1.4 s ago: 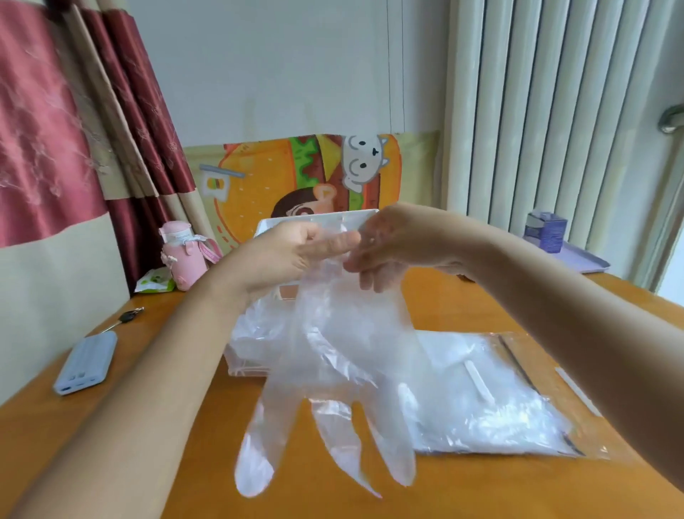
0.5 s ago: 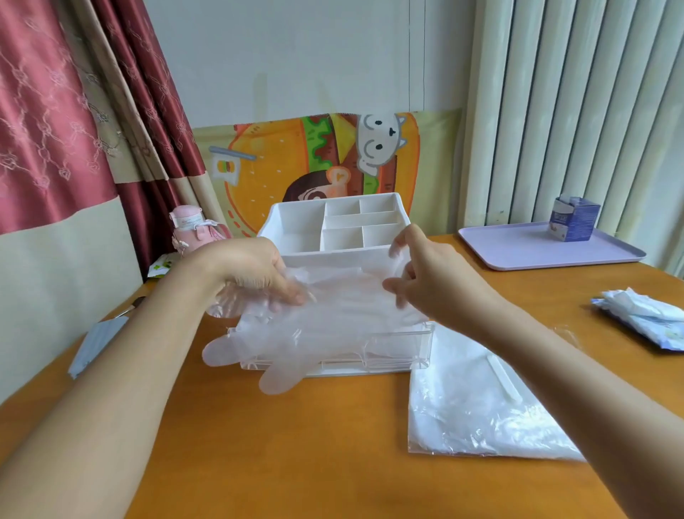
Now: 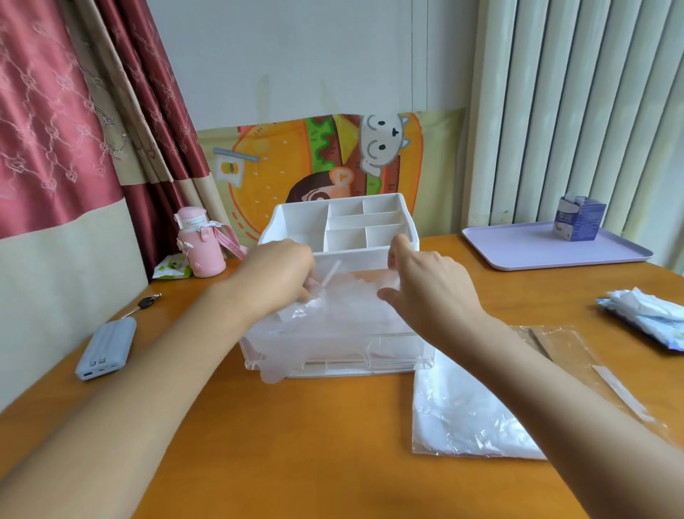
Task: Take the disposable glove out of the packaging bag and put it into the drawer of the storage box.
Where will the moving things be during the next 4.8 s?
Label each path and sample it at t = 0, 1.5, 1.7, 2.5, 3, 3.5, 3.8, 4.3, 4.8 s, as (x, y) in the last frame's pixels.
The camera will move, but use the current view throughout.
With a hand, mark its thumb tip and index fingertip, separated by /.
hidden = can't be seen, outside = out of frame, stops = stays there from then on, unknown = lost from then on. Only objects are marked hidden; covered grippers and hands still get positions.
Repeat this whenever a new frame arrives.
clear disposable plastic glove: (333, 319) (347, 317) (346, 315) (345, 321) hidden hidden hidden hidden hidden
clear disposable plastic glove: hidden hidden hidden hidden hidden hidden (569, 380) (603, 343) (621, 349)
left hand: (293, 291)/(293, 294) (351, 324)/(338, 287) (335, 334)/(335, 286) (544, 334)/(507, 355) (534, 402)/(487, 351) (520, 389)/(484, 350) (516, 385)/(481, 346) (511, 386)/(474, 346) (599, 316)/(612, 344)
right hand: (379, 281)/(396, 259) (379, 357)/(331, 300) (366, 337)/(337, 294) (520, 312)/(562, 329) (550, 365)/(579, 389) (550, 399)/(541, 371) (564, 374)/(565, 370) outside/(681, 301) (636, 233)/(649, 252)

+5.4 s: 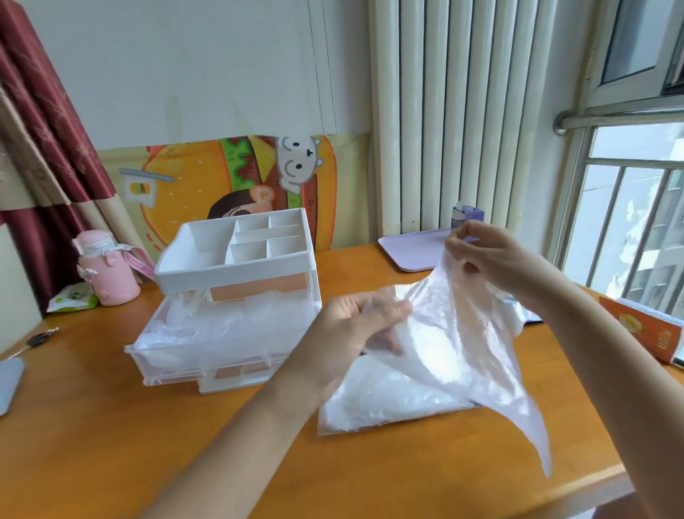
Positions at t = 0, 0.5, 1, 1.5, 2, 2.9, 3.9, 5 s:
clear disposable plastic glove: (457, 337) (321, 260) (246, 245) (217, 233) (236, 315) (223, 328) (241, 325) (247, 323)
left hand: (416, 309)/(415, 317) (303, 234)/(322, 236) (207, 232)/(245, 248) (183, 246)/(176, 247) (208, 306)/(192, 311) (212, 276)/(202, 259) (233, 349)/(240, 300) (215, 348)/(232, 297)
right hand: (443, 240)/(449, 251) (302, 308)/(287, 225) (229, 198)/(223, 204) (256, 201)/(258, 198) (277, 300)/(270, 277) (231, 346)/(211, 306) (284, 307)/(266, 330) (306, 309)/(302, 318)

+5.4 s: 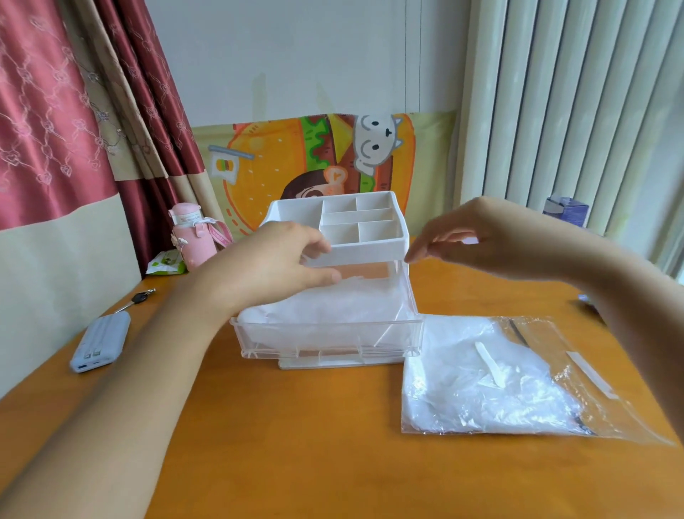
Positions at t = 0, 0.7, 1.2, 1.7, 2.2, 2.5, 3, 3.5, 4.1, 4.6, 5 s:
clear disposable plastic glove: hidden hidden hidden (523, 372) (561, 349) (597, 299) (560, 341) (527, 347) (490, 256) (333, 255) (306, 294)
left hand: (345, 275)/(337, 251) (501, 367)/(484, 339) (476, 359)/(454, 332) (475, 353)/(451, 327) (473, 353)/(450, 327) (482, 351)/(458, 329) (534, 331)/(536, 347) (522, 298)/(509, 320) (478, 251)/(426, 211) (317, 250)/(310, 260) (310, 271)/(295, 268)
right hand: (422, 253)/(403, 265) (518, 340)/(549, 366) (545, 331)/(526, 340) (513, 358)/(508, 358) (572, 313)/(572, 301) (600, 271)/(615, 260) (597, 272)/(603, 254) (581, 270)/(589, 257) (490, 233)/(471, 207) (375, 209)/(383, 181) (357, 265)/(341, 269)

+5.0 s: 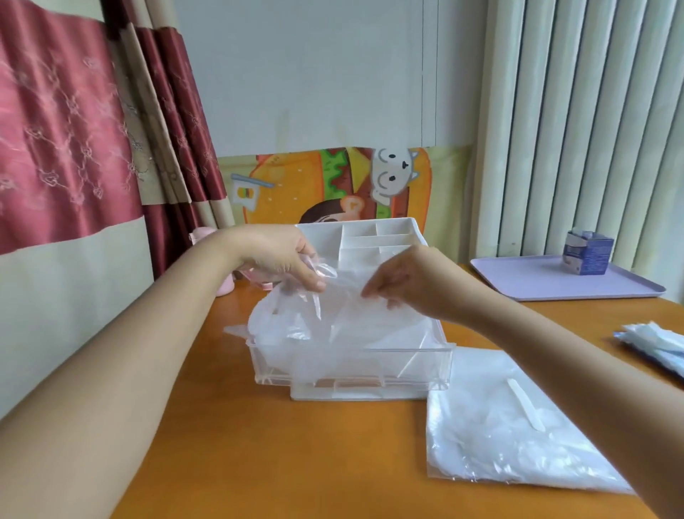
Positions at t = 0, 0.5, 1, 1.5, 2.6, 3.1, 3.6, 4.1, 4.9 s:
clear disposable plastic glove: (326, 316) (338, 329) (363, 333) (353, 336) (364, 342) (358, 336) hidden hidden hidden
left hand: (330, 293)/(315, 288) (365, 290)/(360, 295) (356, 355)/(365, 313) (343, 347)/(356, 315) (373, 309)/(378, 299) (363, 306)/(332, 302) (574, 419)/(542, 435) (530, 428)/(497, 381) (523, 424)/(493, 381)
right hand: (379, 288)/(362, 291) (380, 315)/(358, 302) (382, 300)/(376, 297) (363, 357)/(359, 322) (398, 376)/(354, 318) (377, 330)/(363, 299) (567, 348)/(602, 365) (621, 426)/(601, 417) (648, 340)/(649, 343)

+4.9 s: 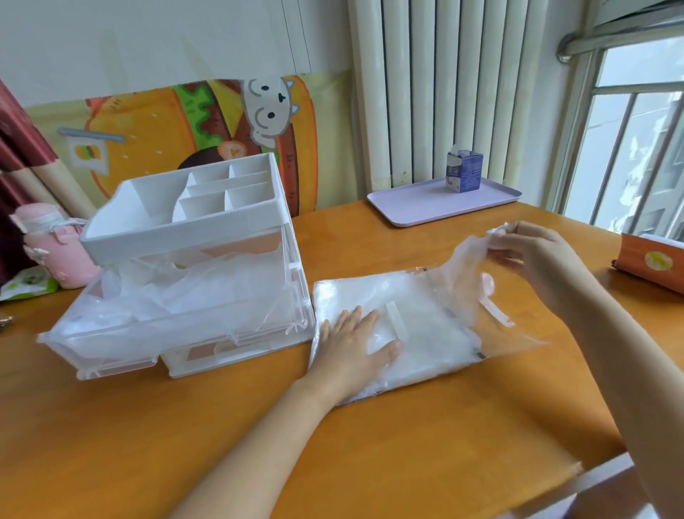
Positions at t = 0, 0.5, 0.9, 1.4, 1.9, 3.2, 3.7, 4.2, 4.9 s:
clear disposable plastic glove: (462, 280) (482, 312) (431, 294) (255, 343) (184, 282) (134, 207) (193, 282) (151, 253) (183, 293)
left hand: (398, 339)/(377, 306) (461, 314)/(412, 240) (402, 295)/(397, 310) (297, 239)/(282, 274) (163, 221)/(179, 239) (100, 197)/(127, 188) (186, 303)/(130, 321) (116, 262)/(97, 270) (167, 223)/(195, 293)
right hand: (488, 240)/(488, 242) (438, 228)/(446, 231) (411, 187)/(415, 199) (295, 151)/(308, 121) (230, 256)/(238, 251) (192, 214)/(181, 198) (227, 253)/(185, 263) (203, 191)/(192, 205) (240, 249)/(197, 263)

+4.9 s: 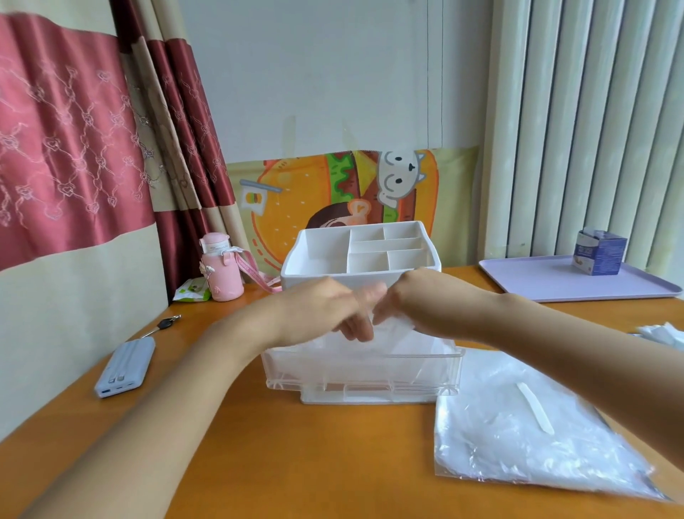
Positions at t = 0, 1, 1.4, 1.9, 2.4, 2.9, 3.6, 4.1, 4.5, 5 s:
left hand: (385, 283)/(377, 339) (355, 304)/(342, 297) (341, 268)/(339, 247) (377, 337)/(371, 318) (372, 353)/(387, 314) (377, 332)/(351, 306) (350, 288)/(347, 284) (565, 401)/(543, 418) (522, 420)/(498, 384) (514, 418)/(498, 388)
right hand: (400, 305)/(361, 310) (405, 306)/(397, 310) (404, 301)/(392, 315) (394, 307)/(371, 312) (386, 330)/(378, 326) (363, 364)/(378, 328) (384, 313)/(392, 296) (569, 339)/(598, 366) (615, 402)/(596, 407) (587, 411)/(581, 407)

